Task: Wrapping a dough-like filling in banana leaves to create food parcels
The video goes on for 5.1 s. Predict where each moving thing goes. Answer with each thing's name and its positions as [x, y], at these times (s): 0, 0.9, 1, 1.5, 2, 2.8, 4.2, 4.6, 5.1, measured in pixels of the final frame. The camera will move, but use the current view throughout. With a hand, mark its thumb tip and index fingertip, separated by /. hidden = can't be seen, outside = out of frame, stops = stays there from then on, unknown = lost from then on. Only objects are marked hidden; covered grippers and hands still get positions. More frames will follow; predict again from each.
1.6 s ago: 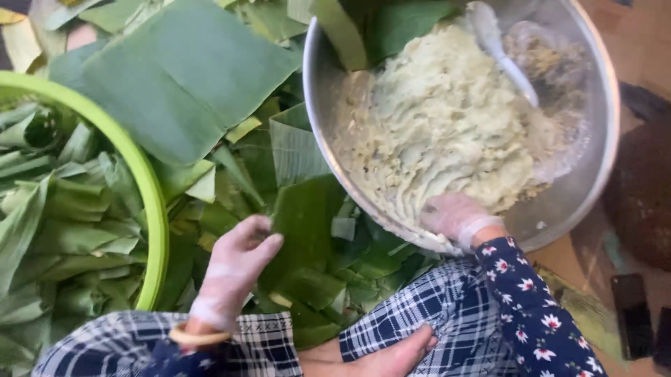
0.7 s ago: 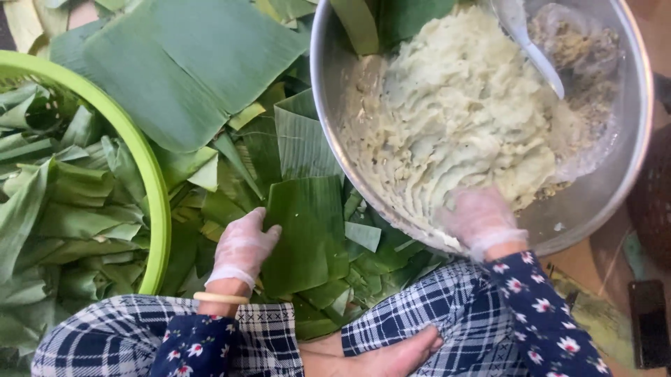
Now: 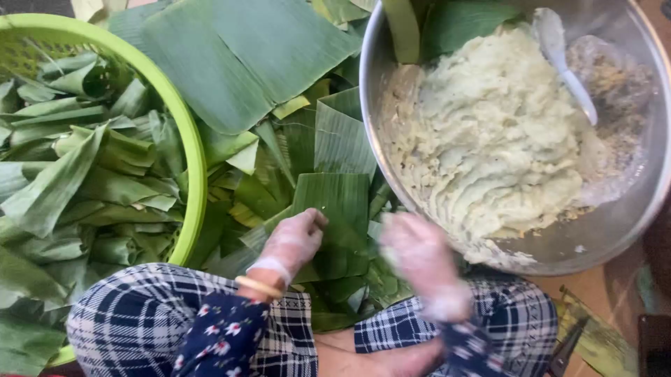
small lump of pale dough: [390, 246] [323, 224] [320, 219] [326, 227] [337, 229] [317, 254] [319, 225] [322, 224] hidden
left hand: [317, 233]/[322, 227] [314, 227]/[320, 217] [319, 232]/[320, 212] [317, 229]/[314, 221] [323, 230]/[320, 226] [315, 245]/[308, 243] [313, 245]/[304, 235] [313, 233]/[306, 229] [269, 218]/[270, 200]
right hand: [382, 222]/[387, 241] [335, 241]/[331, 219] [391, 251]/[389, 197] [459, 266]/[456, 258] [357, 250]/[354, 217] [594, 149]/[595, 138] [327, 231]/[325, 216] [324, 241]/[321, 234] [295, 212]/[309, 175]

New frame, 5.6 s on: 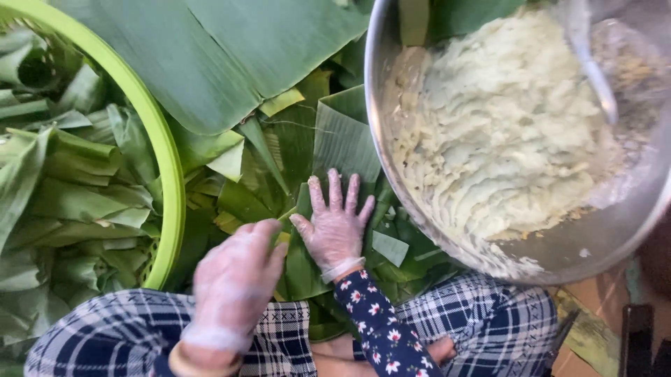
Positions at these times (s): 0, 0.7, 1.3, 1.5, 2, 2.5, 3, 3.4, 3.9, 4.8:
square banana leaf wrapper: [306, 251] [306, 251] [306, 251] [306, 251] [306, 251] [306, 251] [331, 281] [326, 268] [332, 258] [330, 254]
small lump of pale dough: hidden [331, 236] [331, 236] [331, 236] [331, 236] [331, 236] [332, 253] hidden hidden [330, 253]
left hand: [280, 248]/[274, 223] [313, 218]/[305, 206] [311, 247]/[311, 239] [310, 270]/[307, 265] [304, 276]/[293, 276] [305, 210]/[303, 187] [300, 230]/[302, 239] [302, 245]/[303, 246] [315, 289]/[314, 284] [305, 273]/[302, 274]
right hand: [292, 217]/[315, 179] [478, 244]/[492, 231] [510, 302]/[499, 290] [357, 248]/[351, 238] [287, 218]/[302, 175] [355, 192]/[345, 167] [357, 228]/[352, 226] [299, 218]/[300, 178] [289, 217]/[302, 174] [325, 214]/[332, 175]

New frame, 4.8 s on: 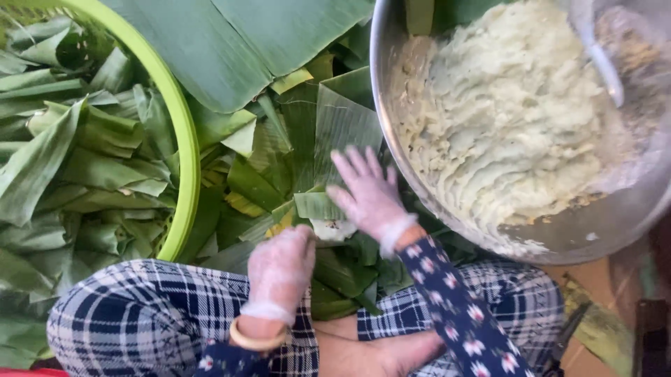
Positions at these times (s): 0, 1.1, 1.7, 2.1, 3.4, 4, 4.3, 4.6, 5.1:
left hand: [309, 241]/[306, 242] [297, 236]/[298, 234] [295, 239]/[296, 240] [295, 242]/[299, 237] [309, 242]/[304, 239] [315, 244]/[306, 240] [316, 247]/[307, 240] [321, 249]/[311, 239] [323, 249]/[313, 239]
right hand: [327, 185]/[334, 152] [294, 199]/[301, 163] [306, 204]/[316, 167] [307, 203]/[314, 167] [308, 194]/[312, 161] stops

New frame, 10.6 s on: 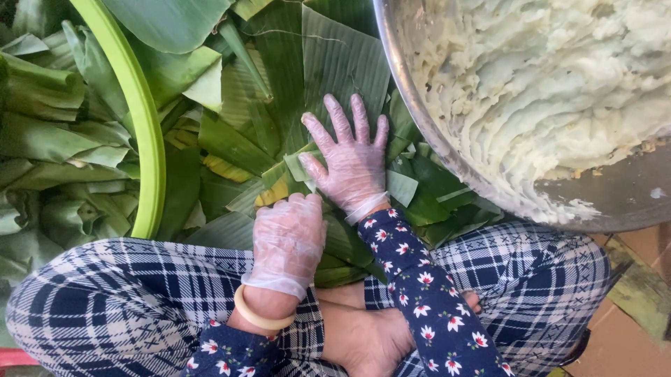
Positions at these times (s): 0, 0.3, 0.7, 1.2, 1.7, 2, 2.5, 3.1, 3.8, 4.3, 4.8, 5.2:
left hand: [325, 223]/[310, 210] [324, 224]/[311, 211] [325, 224]/[311, 213] [326, 224]/[313, 213] [324, 224]/[312, 213] [316, 215]/[311, 209] [320, 218]/[313, 210] [324, 223]/[314, 209] [327, 226]/[314, 213] [332, 226]/[316, 211] [326, 222]/[311, 209] [323, 209]/[311, 202]
right hand: [304, 159]/[304, 117] [305, 159]/[304, 118] [305, 158]/[304, 118] [305, 158]/[305, 117] [305, 158]/[305, 117] [303, 156]/[308, 114] [303, 156]/[309, 114] [303, 156]/[310, 113] [304, 156]/[309, 112] [308, 157]/[306, 113] [321, 154]/[319, 115] [291, 159]/[291, 119]

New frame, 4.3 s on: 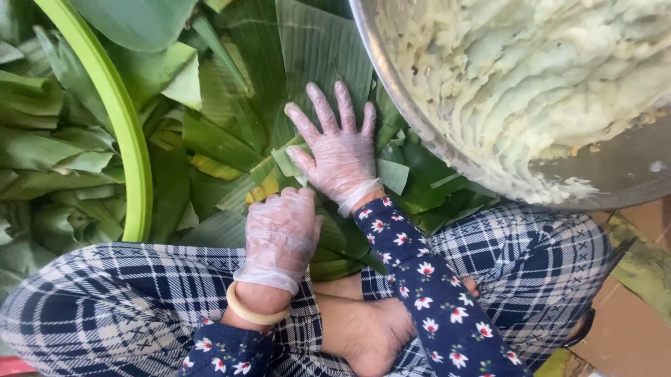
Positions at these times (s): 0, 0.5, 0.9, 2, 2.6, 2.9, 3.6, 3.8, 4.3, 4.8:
square banana leaf wrapper: [312, 178] [319, 174] [315, 179] [284, 199] [314, 221] [331, 197] [327, 172] [328, 185] [326, 179] [307, 213]
small lump of pale dough: hidden hidden hidden [296, 153] [316, 188] [329, 165] [332, 165] [332, 165] [319, 176] [300, 193]
left hand: [320, 220]/[303, 205] [314, 216]/[298, 203] [310, 203]/[297, 197] [263, 198]/[262, 149] [298, 228]/[291, 184] [321, 198]/[312, 171] [331, 192]/[324, 171] [329, 192]/[324, 170] [324, 189]/[311, 172] [286, 227]/[286, 201]
right hand: [293, 152]/[288, 108] [306, 148]/[302, 109] [276, 154]/[273, 115] [402, 190]/[389, 174] [361, 177]/[342, 154] [346, 169]/[346, 151] [338, 184]/[319, 149] [354, 159]/[323, 131] [359, 179]/[320, 147] [385, 206]/[369, 163]

